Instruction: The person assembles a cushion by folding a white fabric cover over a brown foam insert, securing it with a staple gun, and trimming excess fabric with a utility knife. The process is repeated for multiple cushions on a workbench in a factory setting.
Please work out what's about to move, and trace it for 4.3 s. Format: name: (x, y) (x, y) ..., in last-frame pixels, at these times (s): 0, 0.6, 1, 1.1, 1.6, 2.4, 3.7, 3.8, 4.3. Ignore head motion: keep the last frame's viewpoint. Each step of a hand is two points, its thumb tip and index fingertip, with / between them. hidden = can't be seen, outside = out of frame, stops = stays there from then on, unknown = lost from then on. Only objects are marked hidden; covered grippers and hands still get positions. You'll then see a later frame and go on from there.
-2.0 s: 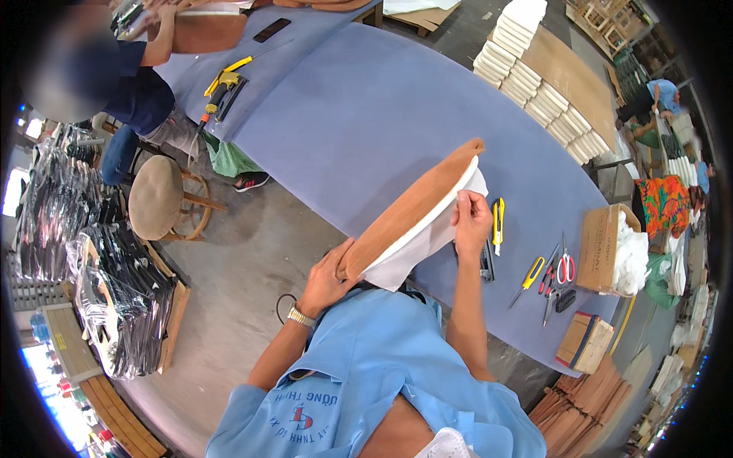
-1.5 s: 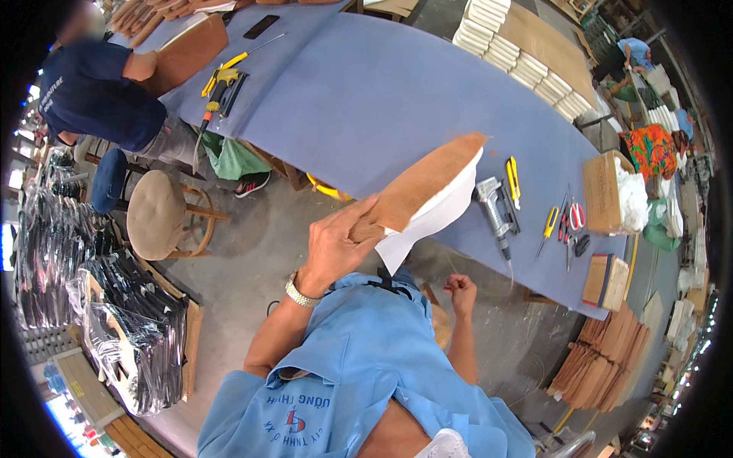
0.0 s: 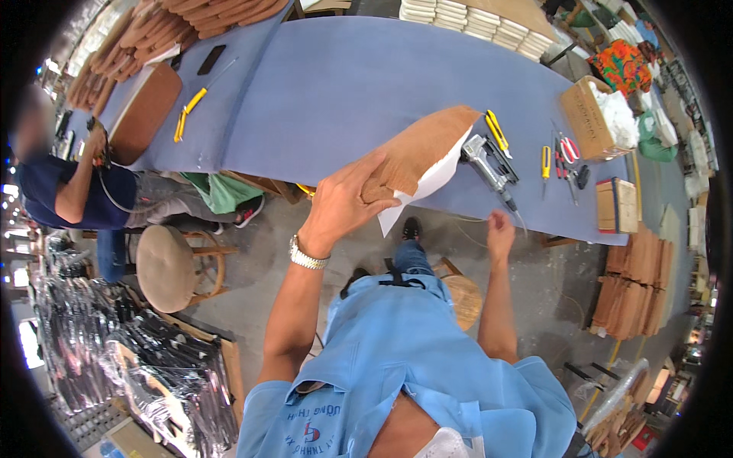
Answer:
brown fabric-covered cushion with white lining: (418, 158) (420, 97) (434, 65) (441, 61) (425, 46) (460, 154) (453, 177) (453, 176) (447, 175)
silver pneumatic staple gun: (489, 166) (492, 157) (512, 153) stops
left hand: (395, 203)/(382, 153) (365, 66)/(353, 77) (426, 3)/(413, 18) outside (440, 95)/(398, 48) (468, 150)/(463, 103) (474, 154)/(480, 129) stops
right hand: (488, 218)/(493, 211) (490, 176)/(500, 167) (457, 66)/(456, 41) (459, 49)/(455, 36) (460, 36)/(453, 42) (485, 137)/(488, 126) (486, 143)/(490, 136) (486, 144)/(490, 138) (486, 143)/(489, 130)

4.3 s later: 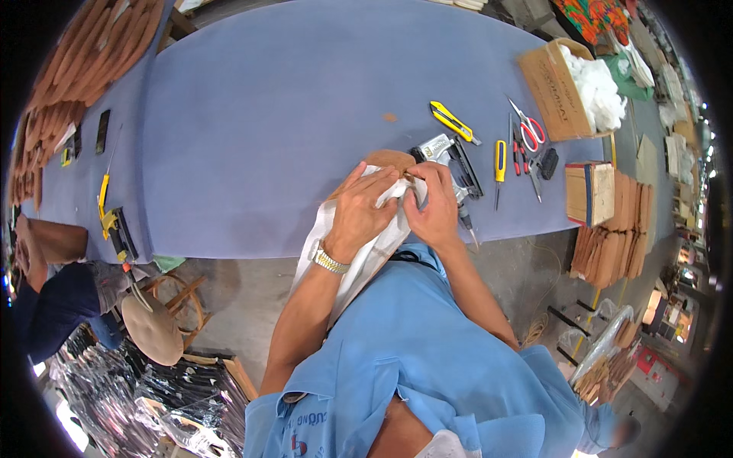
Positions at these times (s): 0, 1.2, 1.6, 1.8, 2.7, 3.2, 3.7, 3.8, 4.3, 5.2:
brown fabric-covered cushion with white lining: (361, 246) (350, 241) (353, 246) (353, 246) (344, 239) (337, 229) (336, 228) (337, 228) (338, 218) (331, 213)
silver pneumatic staple gun: (451, 168) (451, 168) (451, 168) (451, 168) (451, 168) (445, 163) (450, 207) (440, 208) (431, 209) (423, 207)
left hand: (391, 198)/(397, 173) (394, 147)/(399, 133) (400, 163)/(404, 142) (402, 174)/(401, 150) (396, 193)/(390, 154) (394, 189)/(382, 151) (392, 192)/(381, 154) (391, 193)/(382, 155) (382, 199)/(381, 158) (371, 195)/(376, 152)
right hand: (410, 186)/(413, 169) (400, 170)/(400, 165) (403, 180)/(406, 175) (407, 187)/(409, 181) (401, 181)/(410, 165) (433, 188)/(449, 163) (435, 218)/(441, 185) (429, 224)/(434, 185) (420, 229)/(420, 190) (411, 225)/(415, 180)

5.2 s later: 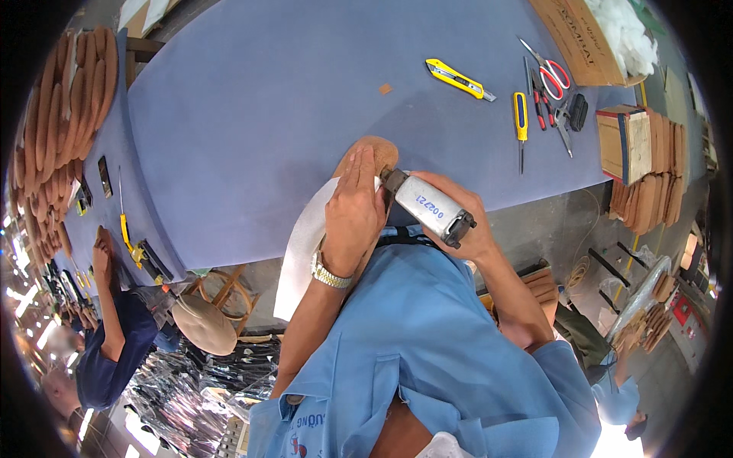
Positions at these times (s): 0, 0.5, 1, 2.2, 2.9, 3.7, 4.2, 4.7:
brown fabric-covered cushion with white lining: (332, 220) (334, 219) (338, 217) (251, 116) (290, 186) (321, 119) (319, 111) (329, 107)
silver pneumatic staple gun: (426, 206) (419, 208) (427, 204) (451, 177) stops
yellow utility knife: (457, 79) (457, 79) (457, 79) (457, 79) (447, 68) (449, 84) (307, 246) (327, 239)
left hand: (373, 189)/(368, 144) (372, 193)/(369, 150) (382, 190)/(371, 154) (291, 243)/(189, 205) (242, 291)/(193, 271) (295, 240)/(293, 233) (306, 244)/(298, 228) (322, 241)/(317, 232)
right hand: (418, 223)/(416, 173) (411, 229)/(409, 176) (424, 224)/(417, 176) (291, 201)/(263, 164) (447, 71)/(452, 62) (432, 81)/(428, 54) (337, 209)/(304, 211) (351, 200)/(324, 209)

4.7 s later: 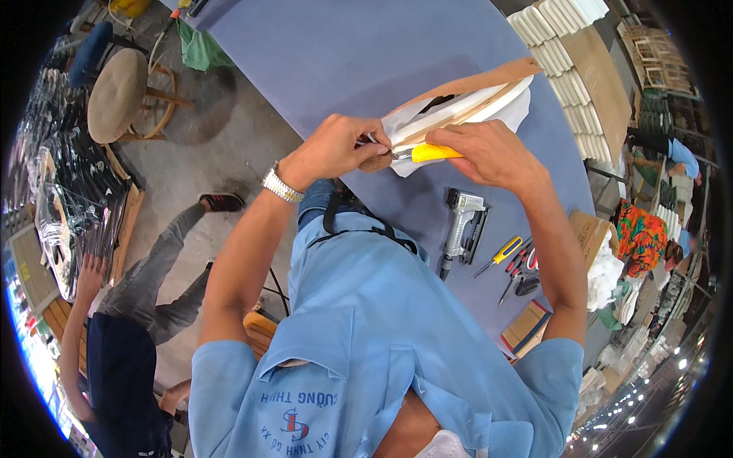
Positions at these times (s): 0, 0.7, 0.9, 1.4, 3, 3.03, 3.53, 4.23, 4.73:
brown fabric-covered cushion with white lining: (456, 112) (459, 111) (463, 111) (463, 116) (403, 80) stops
yellow utility knife: (431, 152) (419, 154) (418, 160) (418, 161) (506, 218) stops
left hand: (382, 150)/(385, 141) (385, 149)/(381, 141) (383, 154)/(380, 147) (379, 160)/(376, 154) (389, 151)/(389, 152) (389, 156)/(391, 157) (339, 198)/(344, 189) (214, 239)/(209, 223) (266, 200)/(263, 185)
right hand: (451, 159)/(433, 139) (443, 155)/(421, 142) (442, 158)/(416, 144) (443, 159)/(418, 146) (394, 166)/(395, 143) (392, 168)/(394, 145) (368, 189)/(367, 187) (298, 162)/(302, 140) (405, 186)/(405, 179)

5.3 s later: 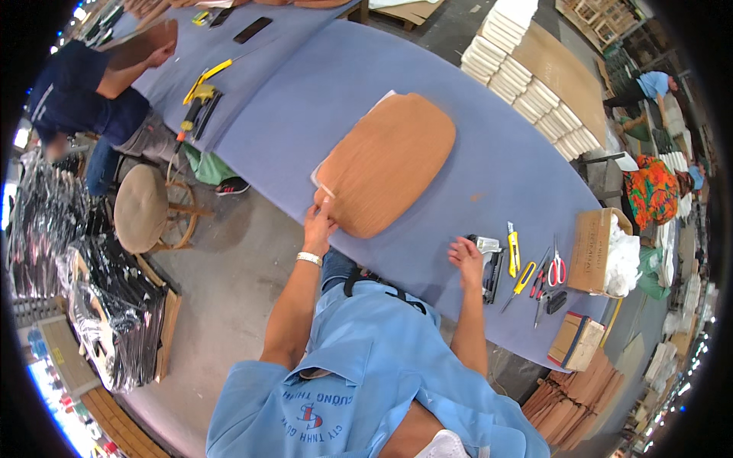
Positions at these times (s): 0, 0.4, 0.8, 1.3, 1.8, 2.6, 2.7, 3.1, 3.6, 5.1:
brown fabric-covered cushion with white lining: (386, 164) (402, 164) (464, 124) (396, 207) (394, 190) (400, 194) (406, 194) (402, 186) (390, 182) (375, 164)
left hand: (325, 196)/(322, 203) (362, 198)/(357, 187) (364, 246)/(359, 217) (332, 241)/(321, 207) (346, 215)/(344, 212) (351, 224)/(363, 226) (351, 222)/(369, 223) (353, 239)/(376, 244) (368, 247)/(347, 228) (334, 234)/(326, 212)
right hand: (459, 242)/(457, 238) (444, 166)/(433, 169) (518, 162)/(518, 138) (460, 184)/(437, 139) (399, 237)/(404, 227) (401, 232)/(401, 251) (404, 231)/(403, 251) (382, 224)/(389, 244) (364, 216)/(376, 234) (341, 218)/(344, 228)

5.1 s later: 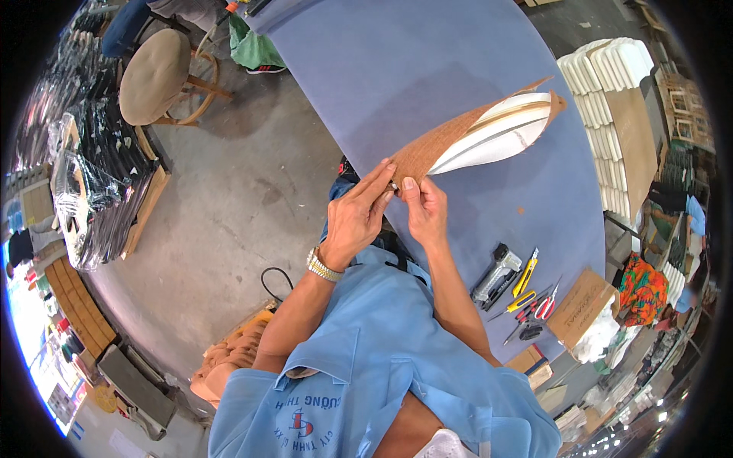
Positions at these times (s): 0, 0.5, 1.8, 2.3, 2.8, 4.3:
brown fabric-covered cushion with white lining: (464, 137) (466, 136) (469, 157) (471, 159) (473, 160) (477, 167)
silver pneumatic staple gun: (497, 275) (497, 275) (484, 241) (442, 225) (443, 230) (502, 257)
left hand: (389, 193)/(391, 166) (394, 182)/(382, 159) (409, 189)/(394, 160) (405, 201)/(403, 165) (403, 210)/(404, 169) (410, 209)/(402, 167)
right hand: (405, 179)/(400, 188) (401, 182)/(394, 187) (470, 249)/(477, 238) (430, 245)/(434, 227) (428, 251)/(433, 223) (494, 261)/(507, 255)

